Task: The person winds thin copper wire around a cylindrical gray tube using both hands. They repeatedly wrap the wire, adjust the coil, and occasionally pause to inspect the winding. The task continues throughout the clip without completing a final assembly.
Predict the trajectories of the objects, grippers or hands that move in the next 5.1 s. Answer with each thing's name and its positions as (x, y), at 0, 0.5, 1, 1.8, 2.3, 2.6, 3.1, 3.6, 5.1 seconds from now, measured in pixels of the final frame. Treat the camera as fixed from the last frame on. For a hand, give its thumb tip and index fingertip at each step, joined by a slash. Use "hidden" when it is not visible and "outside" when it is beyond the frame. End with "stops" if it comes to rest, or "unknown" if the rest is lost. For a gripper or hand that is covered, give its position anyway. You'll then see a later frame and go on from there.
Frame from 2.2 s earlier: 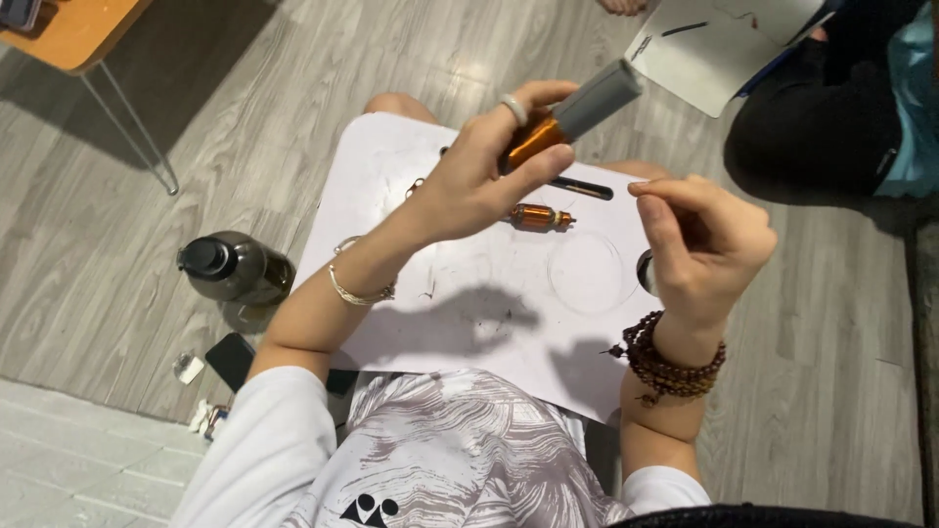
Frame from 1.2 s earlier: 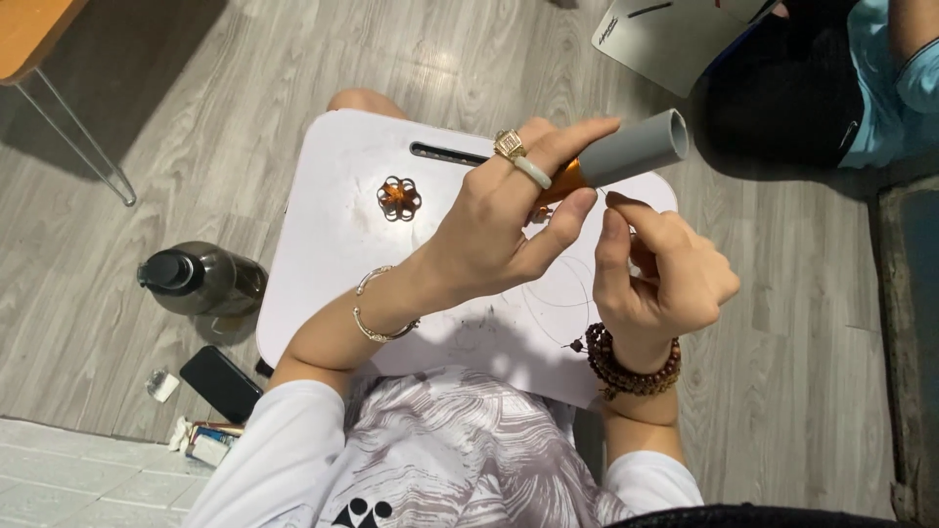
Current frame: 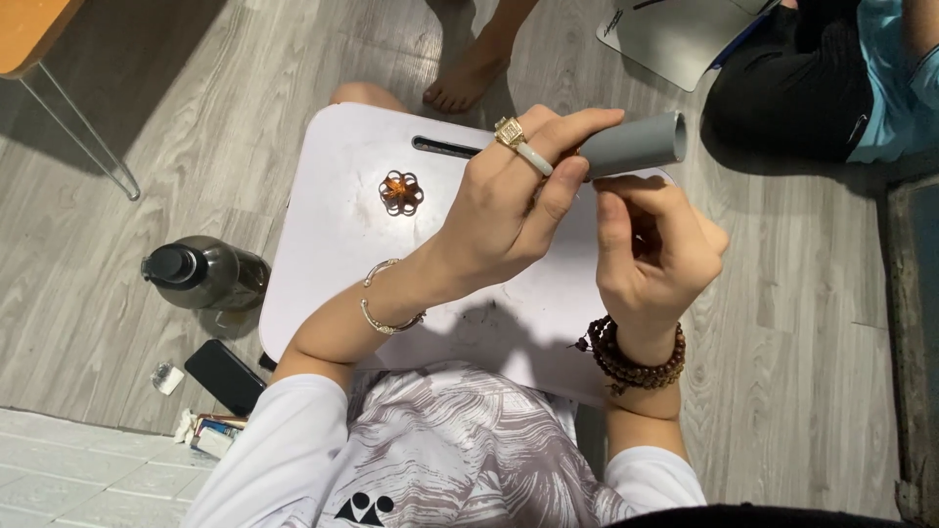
gray tube with copper coil: (605, 153) (603, 149) (599, 147) (585, 225) (578, 199) (574, 158) (584, 130) (586, 131) (552, 153)
thin copper wire strand: (594, 183) (590, 183) (587, 180) (584, 184) (574, 173) (576, 165) (718, 130) (604, 159) (593, 173)
left hand: (576, 162)/(613, 117) (577, 163)/(614, 117) (566, 152)/(610, 113) (575, 209)/(599, 180) (564, 194)/(561, 167) (574, 173)/(566, 154) (571, 138)/(598, 106) (574, 140)/(608, 117) (573, 195)/(578, 184)
right hand: (612, 190)/(609, 188) (606, 185)/(606, 188) (602, 181)/(597, 178) (580, 194)/(595, 196) (577, 170)/(582, 177) (581, 165)/(582, 170) (773, 132)/(753, 136) (624, 172)/(619, 162) (591, 159)/(592, 169)

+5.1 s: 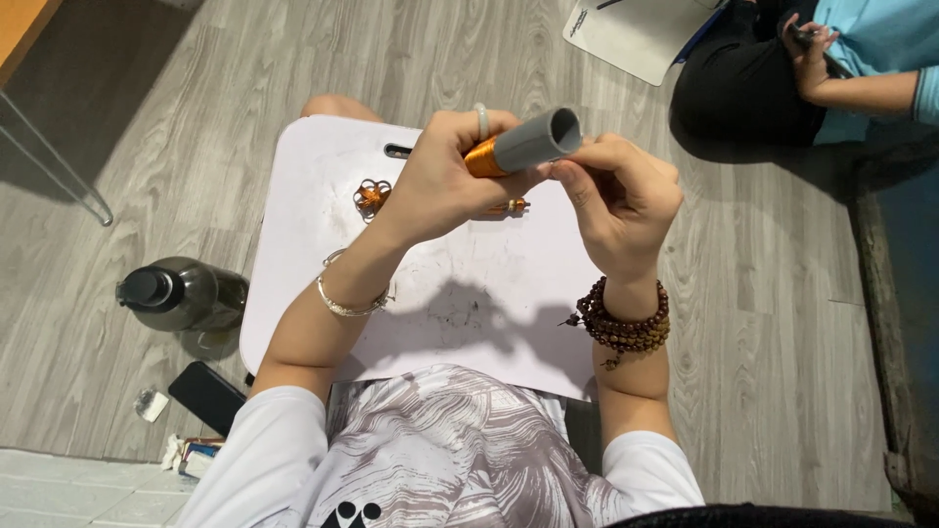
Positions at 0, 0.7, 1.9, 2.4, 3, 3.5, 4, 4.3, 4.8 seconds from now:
gray tube with copper coil: (514, 148) (442, 94) (516, 144) (515, 138) (494, 103) (491, 139) (497, 153) (483, 139) (480, 137)
thin copper wire strand: (555, 166) (626, 136) (566, 161) (568, 151) (572, 137) (554, 147) (540, 178) (551, 176) (542, 171)
left hand: (537, 188)/(541, 177) (458, 106)/(439, 76) (515, 165)/(521, 147) (536, 172)/(528, 138) (538, 150)/(525, 122) (528, 161)/(519, 160) (526, 187)/(517, 189) (515, 177)/(510, 179) (506, 161)/(506, 160)
right hand: (552, 152)/(554, 162) (651, 127)/(645, 138) (567, 155)/(564, 126) (582, 135)/(578, 133) (594, 144)/(597, 137) (558, 149)/(561, 142) (539, 178)/(540, 175) (559, 179)/(563, 175) (546, 171)/(554, 167)

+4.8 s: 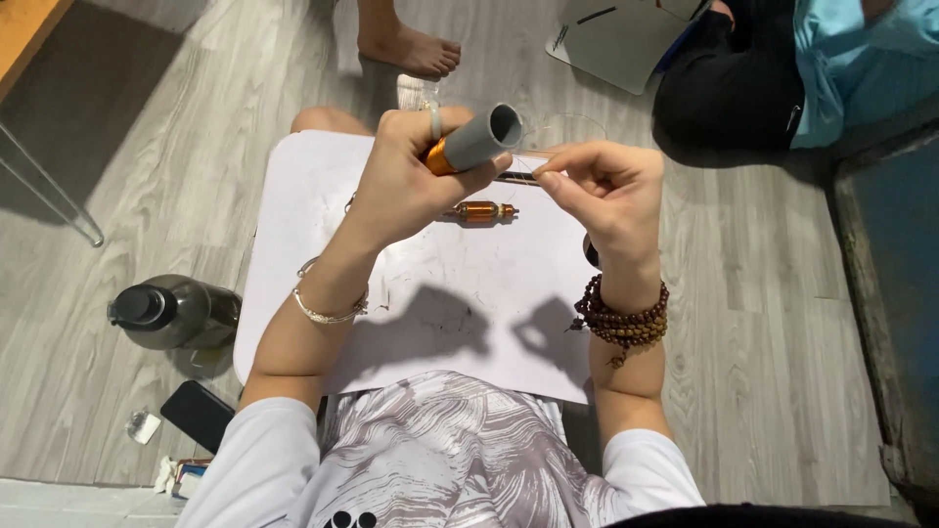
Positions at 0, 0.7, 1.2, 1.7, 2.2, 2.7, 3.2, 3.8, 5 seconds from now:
gray tube with copper coil: (467, 145) (482, 156) (479, 123) (528, 136) (532, 144) (533, 146) (530, 146) (538, 149) (529, 147)
thin copper wire strand: (528, 176) (517, 176) (559, 152) (552, 169) (543, 175) (539, 177) (545, 175) stops
left hand: (493, 168)/(493, 166) (504, 176)/(508, 163) (521, 161)/(510, 118) (509, 153)/(541, 96) (519, 167)/(545, 105) (506, 160)/(549, 108) (519, 172)/(547, 107) (529, 164)/(549, 82) (502, 154)/(539, 124)
right hand: (531, 176)/(540, 172) (523, 164)/(520, 157) (569, 154)/(572, 159) (561, 175)/(562, 180) (552, 178)/(555, 185) (548, 179)/(548, 183) (553, 181)/(563, 189) (551, 178)/(567, 191) (571, 178)/(569, 180)

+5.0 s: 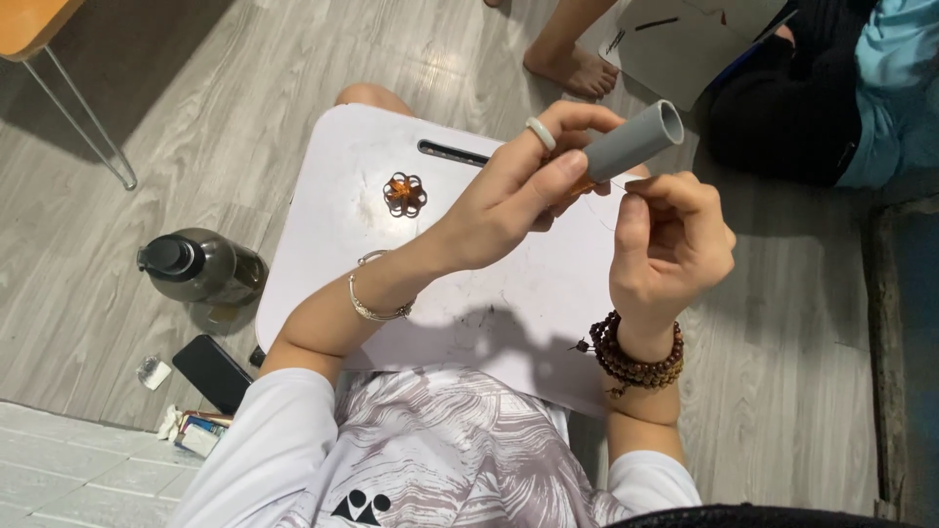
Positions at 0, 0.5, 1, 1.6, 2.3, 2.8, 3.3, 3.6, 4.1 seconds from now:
thin copper wire strand: (619, 186) (626, 184) (607, 187) (615, 182) (611, 186) (605, 198) (609, 190) (600, 194) (599, 199)
left hand: (582, 157)/(621, 131) (584, 154)/(620, 135) (590, 156)/(624, 139) (588, 159)/(624, 140) (593, 174)/(626, 139) (588, 170)/(623, 150) (603, 185)/(620, 150) (579, 156)/(621, 151) (589, 175)/(618, 150)
right hand: (640, 191)/(636, 192) (622, 187)/(650, 187) (603, 186)/(633, 176) (615, 181)/(635, 174) (613, 179)/(630, 160) (615, 187)/(628, 174) (606, 184)/(628, 167) (605, 183)/(629, 171) (606, 186)/(631, 180)

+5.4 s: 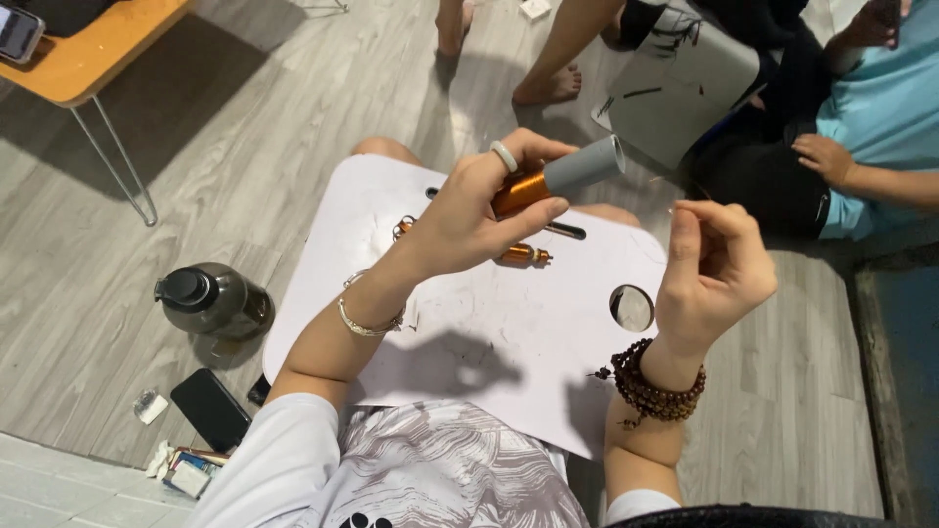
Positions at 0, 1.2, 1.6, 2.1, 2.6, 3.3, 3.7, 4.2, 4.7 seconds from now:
gray tube with copper coil: (558, 176) (589, 181) (578, 185) (600, 188) (601, 195) (594, 210) (590, 205) (585, 193) (585, 195)
thin copper wire strand: (671, 208) (603, 225) (647, 224) (595, 220) (592, 223) (599, 236) (592, 240) (611, 232) (612, 228)
left hand: (562, 205)/(572, 162) (564, 191)/(599, 163) (559, 189)/(593, 163) (582, 210)/(611, 156) (581, 205)/(617, 161) (567, 209)/(615, 182) (566, 202)/(606, 181) (556, 199)/(599, 172) (567, 210)/(596, 175)
right hand: (690, 205)/(680, 210) (618, 227)/(619, 225) (663, 224)/(660, 225) (603, 229)/(610, 228) (598, 230)/(609, 232) (608, 229)/(610, 230) (601, 240)/(609, 236) (625, 236)/(631, 240) (626, 237)/(628, 240)

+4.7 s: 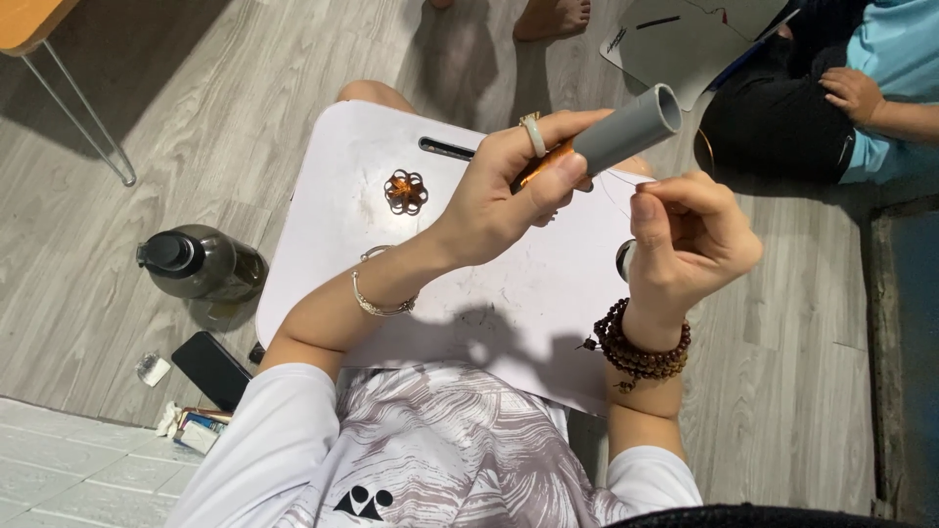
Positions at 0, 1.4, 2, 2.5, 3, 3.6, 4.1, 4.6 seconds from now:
gray tube with copper coil: (599, 144) (612, 146) (623, 149) (622, 148) (612, 143) (612, 145) (620, 145) (622, 161)
thin copper wire strand: (628, 182) (622, 184) (617, 186) (615, 182) (628, 172) (673, 165) (691, 139) (690, 110)
left hand: (577, 163)/(611, 119) (591, 169)/(632, 109) (597, 171)/(642, 97) (586, 168)/(596, 145) (588, 158)/(628, 111) (587, 154)/(624, 115) (592, 171)/(630, 113) (602, 186)/(645, 137)
right hand: (644, 192)/(645, 195) (636, 192)/(636, 190) (626, 186)/(632, 186) (624, 189)/(630, 188) (641, 172)/(646, 175) (680, 168)/(717, 148) (659, 185)/(740, 125) (658, 176)/(701, 126)

